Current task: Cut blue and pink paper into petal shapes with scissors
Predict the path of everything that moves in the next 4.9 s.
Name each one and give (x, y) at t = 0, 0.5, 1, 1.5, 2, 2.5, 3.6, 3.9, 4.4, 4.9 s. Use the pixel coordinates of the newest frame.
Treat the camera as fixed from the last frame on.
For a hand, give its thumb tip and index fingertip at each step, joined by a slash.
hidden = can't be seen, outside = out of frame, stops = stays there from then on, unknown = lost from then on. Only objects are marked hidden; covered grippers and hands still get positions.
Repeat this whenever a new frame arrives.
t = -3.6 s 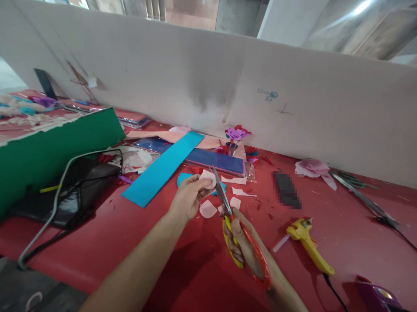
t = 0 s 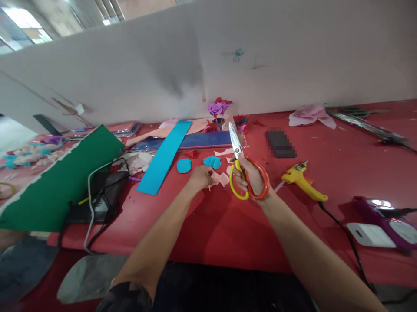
trimmed pink paper petal: (214, 177) (206, 178) (206, 175) (207, 172) (200, 175) (198, 167) (205, 165) stops
left hand: (217, 182)/(214, 180) (211, 176)/(206, 177) (135, 209)/(134, 209) (206, 169)/(207, 170) (200, 171)/(199, 172) (197, 166)/(198, 167) (202, 164)/(205, 166) (204, 166)/(206, 166) (205, 168)/(206, 167) (205, 169)/(206, 165)
right hand: (240, 154)/(232, 162) (237, 157)/(236, 164) (236, 166)/(238, 160) (241, 176)/(243, 168) (231, 183)/(230, 191) unknown

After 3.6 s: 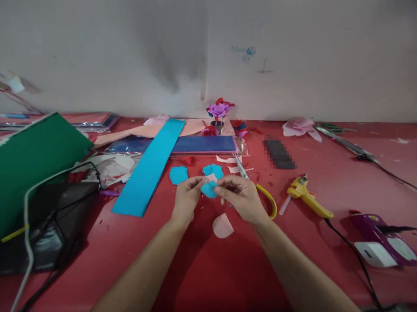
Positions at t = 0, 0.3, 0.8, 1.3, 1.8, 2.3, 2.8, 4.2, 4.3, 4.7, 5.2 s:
trimmed pink paper petal: (212, 179) (207, 179) (208, 177) (209, 179) (210, 178) (210, 180) (217, 206) stops
single blue paper petal: (209, 189) (214, 182) (215, 182) (212, 182) (212, 182) (214, 185) (227, 172) hidden hidden hidden hidden
left hand: (209, 178)/(211, 179) (211, 180)/(212, 180) (213, 182)/(212, 180) (212, 183)/(211, 178) (210, 179)/(211, 179) (212, 181)/(213, 181) (215, 189)/(215, 193) (214, 175)/(211, 169) (217, 177)/(213, 168) (220, 178)/(215, 174) (223, 181)/(218, 172)
right hand: (214, 187)/(215, 185) (217, 180)/(218, 182) (220, 178)/(222, 179) (218, 186)/(218, 181) (216, 187)/(217, 181) (216, 184)/(218, 183) (231, 170)/(229, 170) (223, 175)/(222, 175) (221, 179)/(221, 180) (221, 179)/(219, 175) (216, 174)/(217, 170)

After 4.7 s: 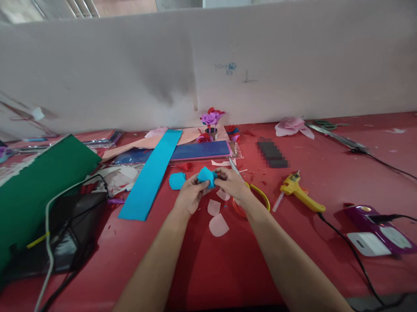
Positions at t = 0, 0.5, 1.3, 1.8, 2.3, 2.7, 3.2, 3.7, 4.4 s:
trimmed pink paper petal: (214, 207) (214, 207) (214, 207) (214, 207) (214, 207) (214, 207) (214, 207) (222, 180) (213, 181)
left hand: (212, 180)/(209, 177) (215, 183)/(211, 176) (211, 178)/(208, 177) (210, 179)/(209, 177) (214, 182)/(210, 175) (211, 179)/(207, 174) (203, 175)/(200, 172) (208, 180)/(207, 177) (212, 183)/(214, 178)
right hand: (215, 181)/(213, 178) (210, 177)/(210, 173) (217, 171)/(214, 169) (213, 179)/(208, 167) (221, 166)/(218, 164) (212, 171)/(207, 175) (213, 200)/(213, 189) (221, 176)/(215, 178) (213, 176)/(213, 177)

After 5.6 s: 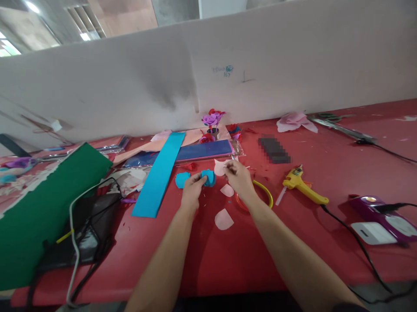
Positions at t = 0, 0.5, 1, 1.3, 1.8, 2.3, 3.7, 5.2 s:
trimmed pink paper petal: (220, 167) (231, 164) (219, 171) (206, 178) (196, 182) (180, 201) (173, 204) (173, 204)
large pink paper petal: (223, 220) (223, 220) (213, 186) (205, 180) (196, 182) (180, 202) (173, 204) (173, 204)
medium pink paper petal: (227, 191) (227, 191) (227, 191) (227, 191) (227, 191) (227, 191) (221, 178) (218, 177)
left hand: (207, 175)/(208, 174) (204, 178)/(204, 173) (215, 189)/(210, 178) (207, 176)/(207, 176) (198, 178)/(196, 177) (178, 199)/(180, 197) (200, 179)/(202, 172) (222, 183)/(222, 175)
right hand: (224, 169)/(225, 168) (232, 164)/(232, 163) (220, 171)/(221, 172) (211, 178)/(209, 182) (233, 181)/(231, 180) (239, 175)/(236, 175) (223, 178)/(222, 181) (223, 175)/(223, 175)

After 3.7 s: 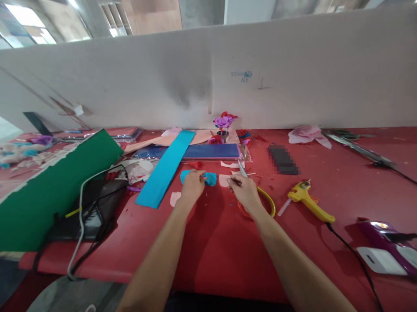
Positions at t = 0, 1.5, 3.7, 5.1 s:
medium pink paper petal: (225, 180) (223, 179) (237, 171) (214, 188)
small pink paper petal: (236, 184) (236, 184) (236, 184) (195, 192)
left hand: (204, 178)/(206, 172) (226, 185)/(227, 177) unknown
right hand: (228, 180)/(226, 183) (228, 177)/(228, 178) (239, 172)/(237, 171) (217, 189)/(217, 190)

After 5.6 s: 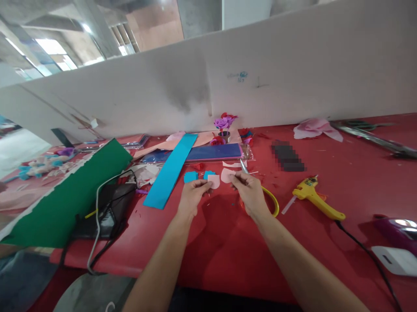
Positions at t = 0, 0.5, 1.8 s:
medium pink paper petal: (227, 176) (220, 181) (217, 180)

